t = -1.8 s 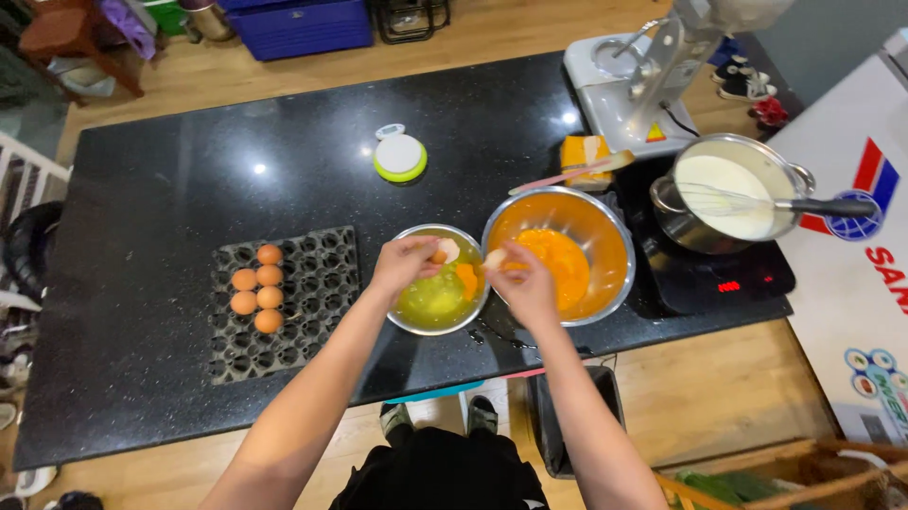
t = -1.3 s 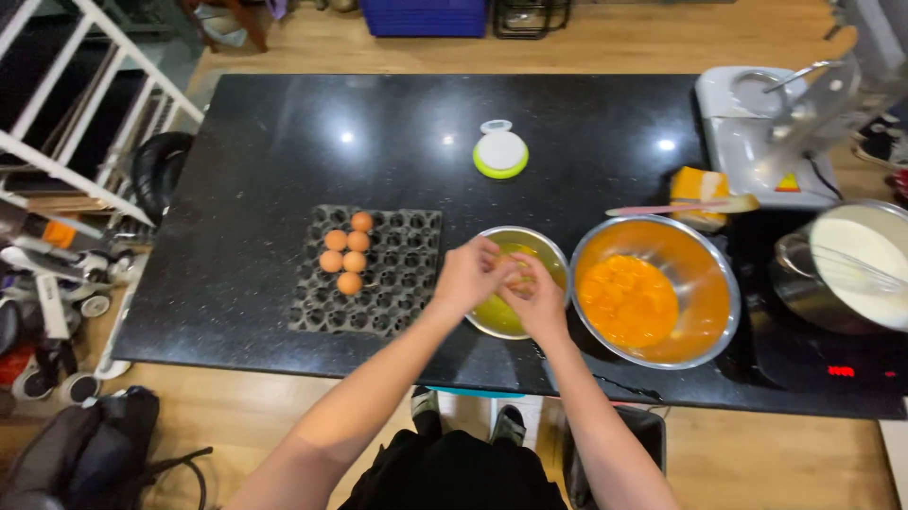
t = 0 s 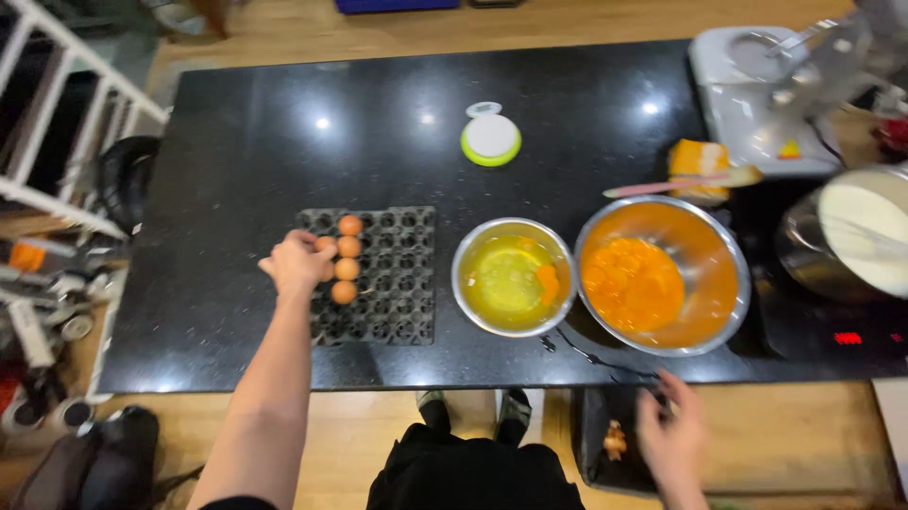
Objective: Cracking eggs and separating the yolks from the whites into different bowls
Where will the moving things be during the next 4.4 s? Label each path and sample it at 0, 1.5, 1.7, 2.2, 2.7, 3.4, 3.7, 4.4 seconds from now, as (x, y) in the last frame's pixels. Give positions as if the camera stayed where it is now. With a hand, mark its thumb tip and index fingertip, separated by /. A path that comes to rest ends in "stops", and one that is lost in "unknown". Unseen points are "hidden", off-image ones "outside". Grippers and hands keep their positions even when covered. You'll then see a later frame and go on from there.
brown egg: (325, 248) (525, 284) stops
left hand: (331, 247)/(318, 243) (518, 295)/(517, 272) (517, 301)/(518, 275) (522, 288)/(520, 266) (519, 294)/(516, 273) (520, 290)/(515, 273) (525, 279)/(515, 266) (531, 269)/(520, 258)
right hand: (647, 395)/(662, 373) (528, 297)/(533, 267) (524, 304)/(529, 270) (528, 297)/(535, 265) (522, 299)/(527, 272) (530, 290)/(532, 269) (534, 285)/(531, 267) (532, 293)/(530, 266)

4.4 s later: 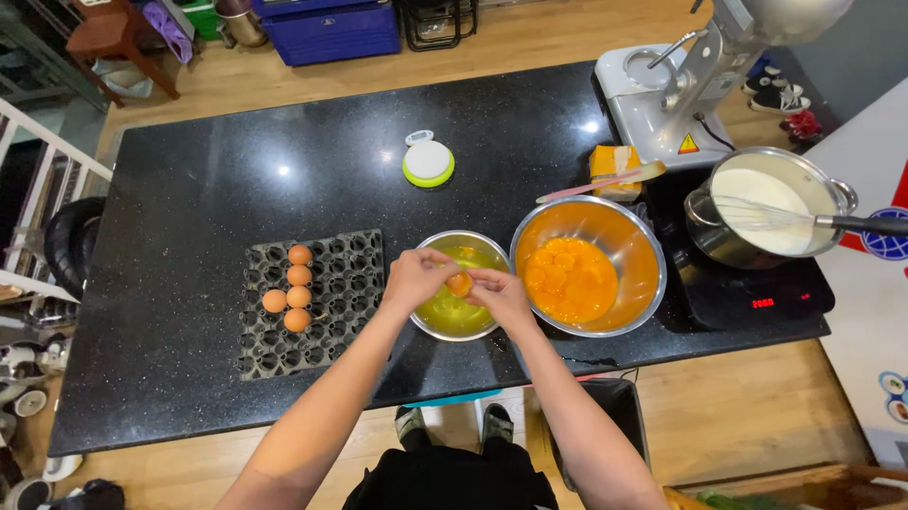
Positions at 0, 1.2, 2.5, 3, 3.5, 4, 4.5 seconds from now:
brown egg: (460, 283) (459, 273) (454, 266) (467, 261) stops
left hand: (460, 269)/(451, 261) (438, 286)/(440, 264) (435, 274)/(440, 250) (430, 270)/(439, 250) (439, 274)/(441, 249) (445, 279)/(445, 252) (437, 284)/(431, 260)
right hand: (467, 293)/(465, 269) (466, 285)/(472, 259) (461, 282)/(474, 257) (467, 276)/(479, 250) (470, 277)/(483, 255) stops

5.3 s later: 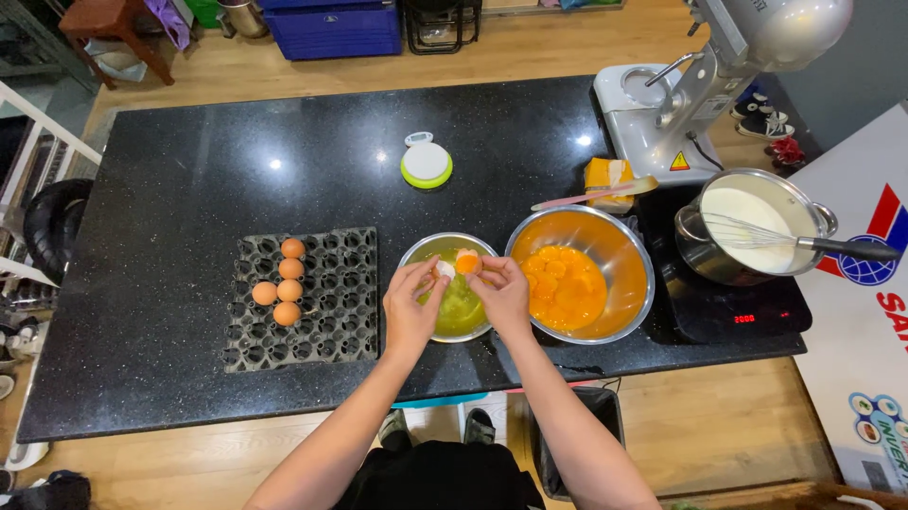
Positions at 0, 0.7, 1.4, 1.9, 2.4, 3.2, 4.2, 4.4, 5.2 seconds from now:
brown egg: (467, 262) (466, 259) (478, 257) (471, 263) (472, 260) (559, 259) hidden hidden (474, 297)
eggshell half: (444, 269) (443, 275) (446, 269) (449, 269) (449, 279) (437, 301) (414, 303) stops
left hand: (446, 279)/(435, 256) (444, 284)/(433, 262) (448, 280)/(434, 257) (452, 278)/(438, 257) (449, 287)/(438, 265) (441, 310)/(428, 291) (418, 310)/(411, 291) stops
right hand: (466, 278)/(482, 260) (464, 274)/(479, 257) (479, 271)/(494, 248) (468, 280)/(479, 250) (470, 276)/(480, 246) (564, 271)/(547, 250) (481, 273)/(466, 269) (480, 278)/(469, 274) (484, 297)/(473, 298)

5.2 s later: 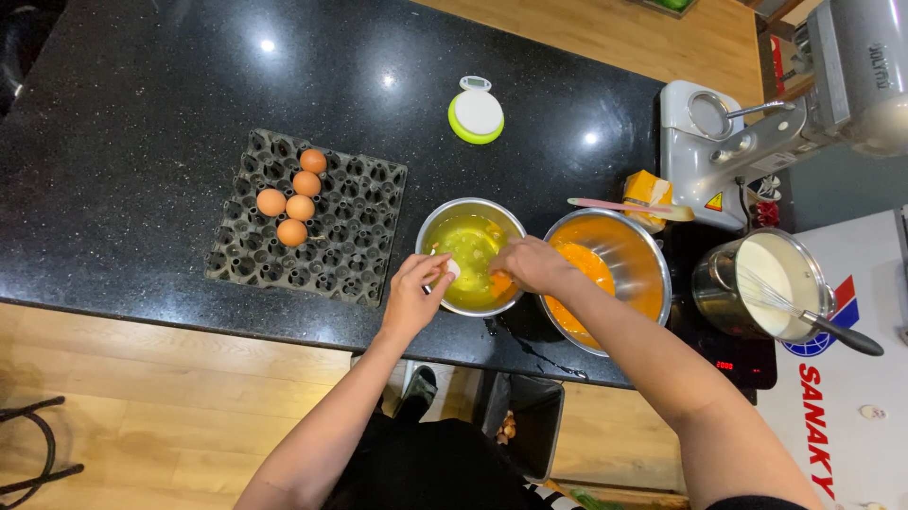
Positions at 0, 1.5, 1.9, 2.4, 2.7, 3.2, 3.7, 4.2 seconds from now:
brown egg: (498, 273) (507, 250) (560, 243) (584, 271) (605, 275) (577, 262) (525, 278) (587, 405)
eggshell half: (451, 268) (469, 263) (469, 260) (489, 262) (485, 261) (494, 242) (520, 277) hidden
left hand: (452, 276)/(452, 254) (469, 271)/(463, 248) (469, 270)/(463, 245) (489, 271)/(482, 246) (484, 270)/(477, 245) (494, 253)/(486, 226) (543, 294)/(550, 274) (490, 261)/(494, 253)
right hand: (509, 277)/(497, 274) (514, 266)/(509, 231) (567, 262)/(569, 224) (581, 286)/(588, 260) (603, 291)/(608, 265) (570, 274)/(596, 259) (509, 288)/(534, 254) (581, 416)/(602, 397)

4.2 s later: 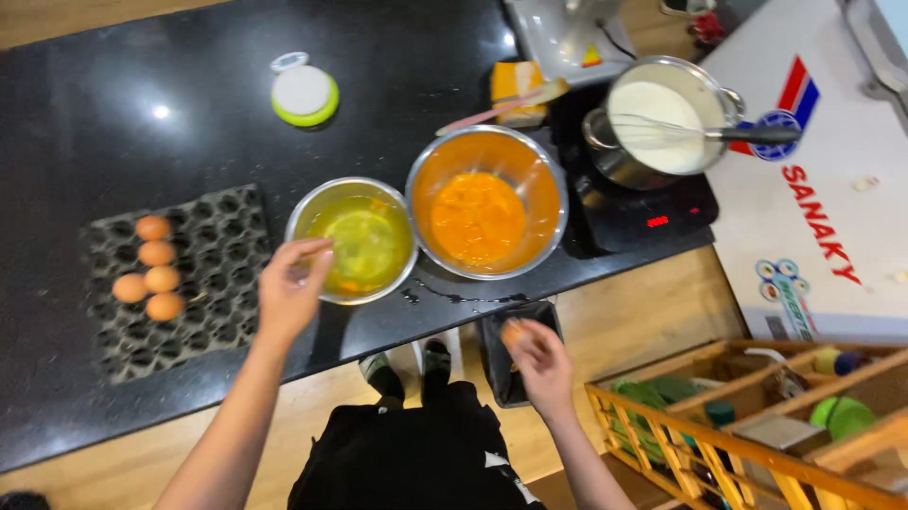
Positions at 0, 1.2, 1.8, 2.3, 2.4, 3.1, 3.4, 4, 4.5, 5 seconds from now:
beige paper tissue: (526, 75) (520, 70) (510, 69) (524, 36) (565, 106) (558, 299) (519, 302) (469, 317) (452, 314) (470, 317)
left hand: (328, 253)/(328, 243) (325, 239)/(324, 226) (320, 220)/(322, 212) (298, 246)/(298, 238) (305, 248)/(308, 241) (316, 282)/(319, 273) (295, 314)/(298, 303) (277, 336)/(284, 322) (279, 339)/(287, 327) (287, 341)/(297, 331)
right hand: (510, 347)/(523, 320) (520, 79)/(533, 66) (519, 26)/(517, 33) (561, 60)/(570, 38) (615, 129)/(624, 116) (547, 313)/(558, 292) (495, 319)/(507, 286) (449, 333)/(462, 307) (483, 314)/(476, 304) (493, 297)/(497, 292)

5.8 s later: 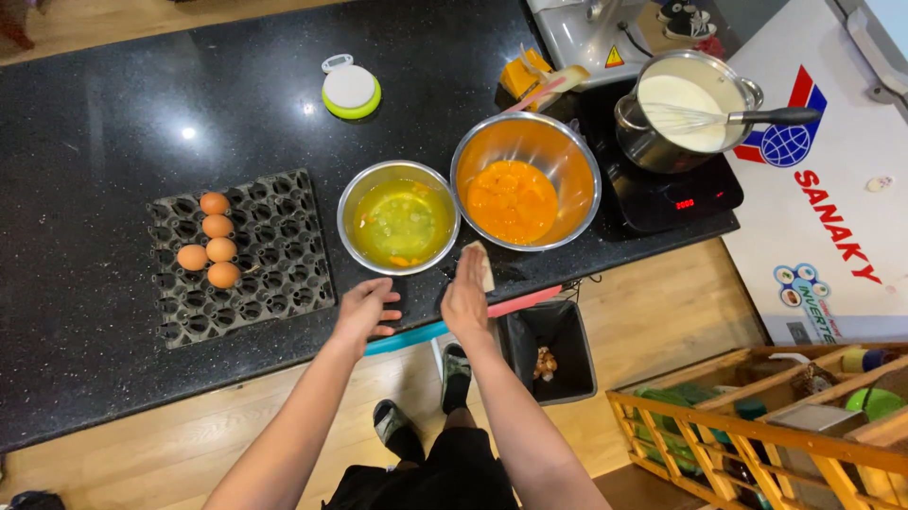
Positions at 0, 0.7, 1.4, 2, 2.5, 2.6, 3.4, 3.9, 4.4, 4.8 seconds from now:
beige paper tissue: (481, 266) (458, 271) (448, 272) (445, 278) (461, 281) (465, 279) (442, 284) (431, 290) (425, 292) (446, 286)
left hand: (388, 282)/(388, 284) (361, 255)/(352, 254) (357, 263)/(342, 269) (352, 281)/(350, 280) (336, 312)/(342, 304) (338, 318)/(343, 309) (329, 337)/(334, 327) (336, 335)/(341, 327) (341, 338)/(347, 332) (353, 333)/(360, 327)
right hand: (453, 289)/(467, 249) (461, 277)/(441, 241) (459, 284)/(438, 277) (454, 290)/(436, 288) (473, 286)/(465, 265) (472, 283)/(472, 262) (448, 282)/(448, 272) (444, 295)/(432, 288) (456, 309)/(422, 286) (447, 301)/(443, 284)

